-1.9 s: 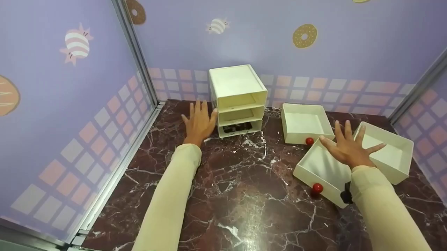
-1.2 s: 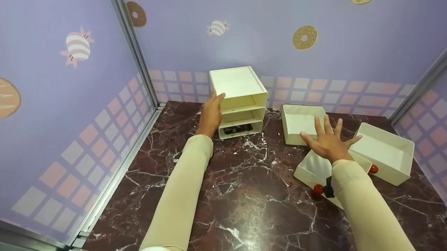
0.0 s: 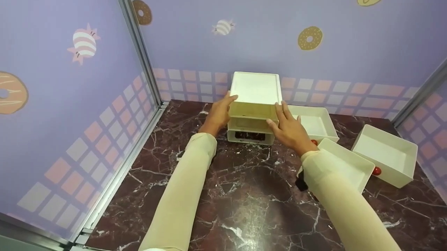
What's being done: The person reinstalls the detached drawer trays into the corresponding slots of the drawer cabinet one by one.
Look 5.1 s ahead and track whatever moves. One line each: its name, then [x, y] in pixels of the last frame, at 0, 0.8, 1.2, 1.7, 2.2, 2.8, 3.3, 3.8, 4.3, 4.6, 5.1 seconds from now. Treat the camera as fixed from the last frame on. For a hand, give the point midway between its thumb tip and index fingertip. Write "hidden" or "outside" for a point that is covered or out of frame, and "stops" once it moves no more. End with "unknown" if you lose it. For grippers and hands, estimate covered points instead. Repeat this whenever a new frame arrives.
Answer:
white drawer tray with red knob: [342, 168] [342, 168] [332, 171] [319, 172] [283, 177] [257, 172] [247, 166] [246, 160] [246, 156] stops
right hand: [270, 108] [307, 182] [323, 183] [309, 189] [278, 199] [253, 196] [244, 187] [243, 176] [244, 173] [245, 169] [239, 174]

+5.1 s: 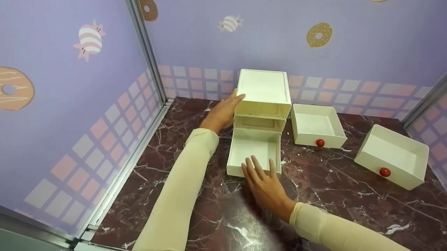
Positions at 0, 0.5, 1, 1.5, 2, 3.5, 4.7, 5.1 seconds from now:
white drawer tray with red knob: [254, 153] [255, 153] [258, 145] [258, 137] [258, 133] [255, 135] stops
right hand: [245, 173] [241, 187] [243, 170] [245, 153] [248, 145] [314, 140] [316, 137] [310, 134]

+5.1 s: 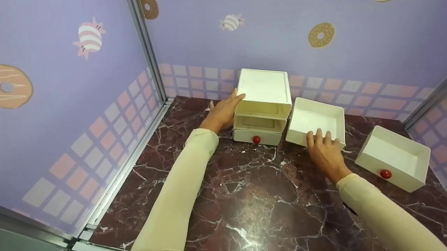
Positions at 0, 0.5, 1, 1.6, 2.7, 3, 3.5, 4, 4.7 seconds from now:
white drawer tray with red knob: [316, 123] [321, 137] [301, 161] [277, 166] [259, 148] [258, 146] [259, 141] [259, 138] [260, 131]
right hand: [311, 135] [314, 151] [292, 181] [273, 186] [253, 165] [252, 162] [252, 154] [253, 146] [254, 130]

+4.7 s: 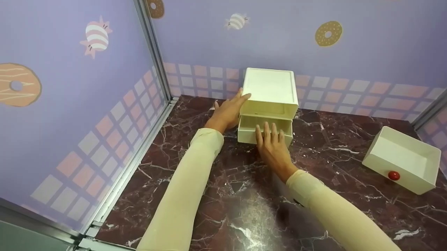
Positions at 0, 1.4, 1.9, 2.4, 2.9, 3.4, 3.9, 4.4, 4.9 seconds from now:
white drawer tray with red knob: [402, 160] [402, 160] [402, 160] [402, 160] [402, 159] [401, 159] [405, 160] [393, 145] [353, 143]
right hand: [259, 130] [256, 125] [270, 137] [358, 142] [384, 161] [389, 160] [389, 159] [375, 149] [338, 152]

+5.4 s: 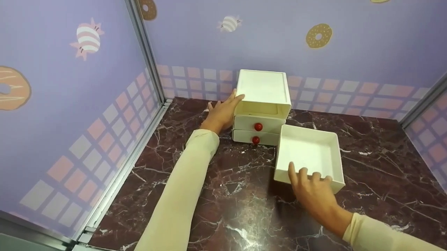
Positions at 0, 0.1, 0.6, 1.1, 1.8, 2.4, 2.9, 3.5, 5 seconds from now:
white drawer tray with red knob: [309, 158] [305, 159] [284, 159] [264, 145] [264, 132] [263, 123] [262, 122] [262, 122] [261, 111]
right hand: [294, 168] [291, 170] [270, 173] [248, 161] [250, 143] [249, 128] [238, 150] [244, 156] [247, 131]

